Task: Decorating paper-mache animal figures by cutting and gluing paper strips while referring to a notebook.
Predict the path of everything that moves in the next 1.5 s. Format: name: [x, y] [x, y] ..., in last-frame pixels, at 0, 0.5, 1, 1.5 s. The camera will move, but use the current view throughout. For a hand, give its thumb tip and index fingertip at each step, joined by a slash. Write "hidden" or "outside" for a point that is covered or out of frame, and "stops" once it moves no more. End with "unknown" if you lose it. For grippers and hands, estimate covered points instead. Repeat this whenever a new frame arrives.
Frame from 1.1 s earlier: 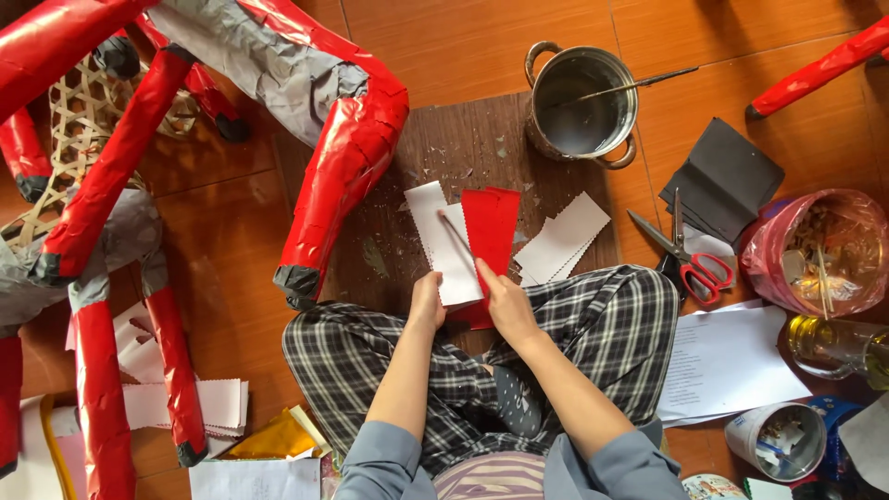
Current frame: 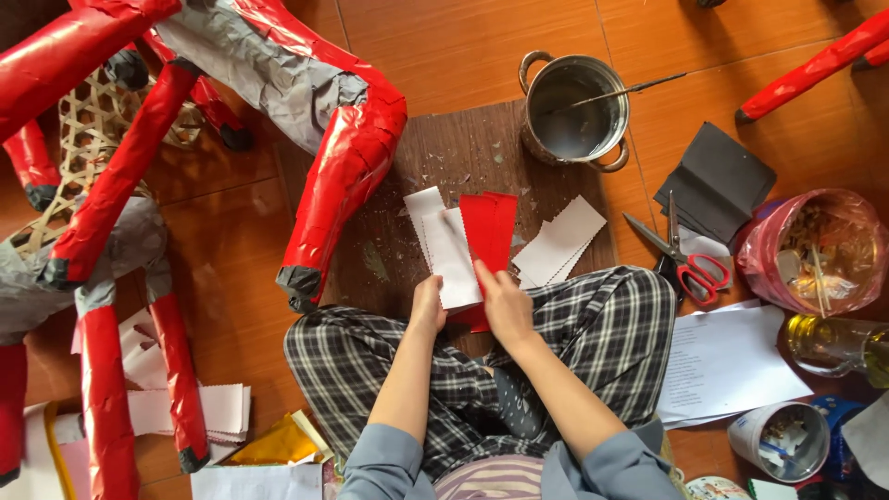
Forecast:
thin glue stick tool: [465, 247] [501, 314] [547, 248] [604, 166]
left hand: [443, 275]/[436, 278] [442, 265]/[449, 259] [434, 260]/[440, 251] [437, 266]/[448, 256]
right hand: [488, 292]/[472, 267] [533, 351]/[524, 337] [554, 346]/[545, 332] [528, 238]/[520, 229]

